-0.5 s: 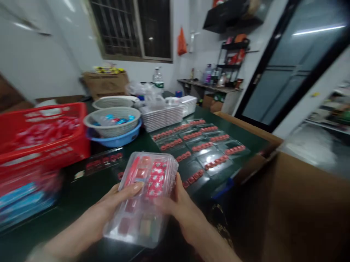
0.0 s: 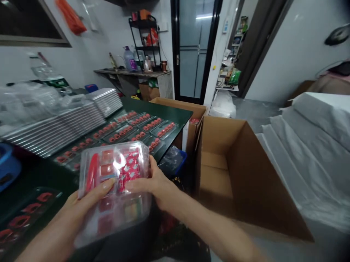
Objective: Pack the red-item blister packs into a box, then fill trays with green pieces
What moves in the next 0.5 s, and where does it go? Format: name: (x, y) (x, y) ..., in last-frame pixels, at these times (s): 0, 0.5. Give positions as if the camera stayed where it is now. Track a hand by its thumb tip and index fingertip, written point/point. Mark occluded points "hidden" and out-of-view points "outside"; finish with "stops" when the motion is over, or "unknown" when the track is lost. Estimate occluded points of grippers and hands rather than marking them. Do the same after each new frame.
stack of blister packs with red items: (114, 189) (170, 165)
left hand: (118, 183)/(120, 179) (172, 160)/(167, 155)

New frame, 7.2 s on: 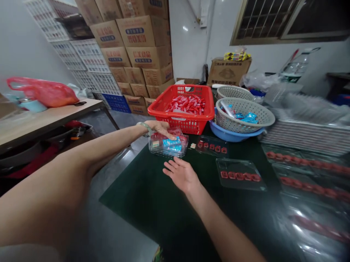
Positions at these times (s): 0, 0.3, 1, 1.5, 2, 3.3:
stack of blister packs with blue and red items: hidden (172, 148) (167, 156) (171, 163) (175, 187) (201, 195)
right hand: (175, 157)/(174, 158) (177, 151)/(175, 154) (176, 157)/(184, 153) (179, 186)/(187, 160) (194, 188)/(185, 174) (214, 206)/(213, 186)

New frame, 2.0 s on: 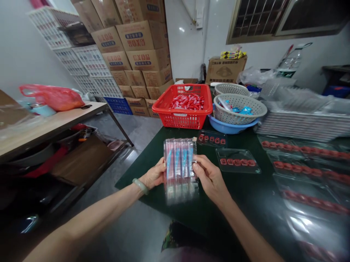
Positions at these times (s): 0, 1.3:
stack of blister packs with blue and red items: (180, 167) (202, 173)
left hand: (173, 163)/(177, 159) (193, 169)/(195, 160)
right hand: (196, 165)/(188, 155) (212, 177)/(211, 164)

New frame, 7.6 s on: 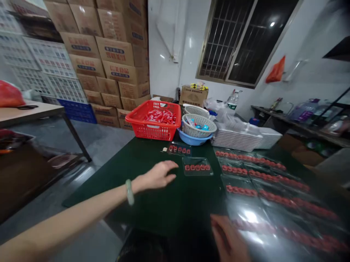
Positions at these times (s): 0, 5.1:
stack of empty clear plastic trays: (225, 121) (123, 192)
left hand: (175, 177)/(180, 168) (113, 204)/(111, 191)
right hand: (207, 221)/(203, 211) (175, 154)/(172, 153)

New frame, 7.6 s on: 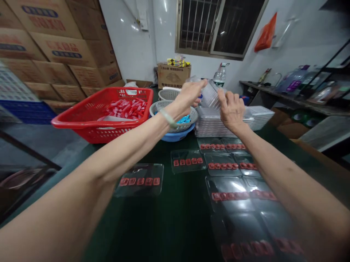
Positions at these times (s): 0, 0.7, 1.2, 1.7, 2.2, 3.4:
stack of empty clear plastic trays: (209, 98) (210, 110) stops
clear tray with a row of red pieces: (140, 180) (139, 182) (136, 206) (134, 216) (134, 216) (139, 211)
clear tray with a row of red pieces: (188, 162) (188, 162) (188, 162) (184, 160) (158, 193) (140, 202)
left hand: (206, 82)/(207, 90) (140, 193)/(149, 161) (130, 232)/(142, 190) (175, 153)/(172, 153) (130, 189)/(131, 192) (138, 230)/(144, 190)
right hand: (222, 104)/(218, 91) (210, 126)/(209, 111) (163, 191)/(162, 190) (191, 171)/(189, 173) (159, 222)/(158, 221) outside

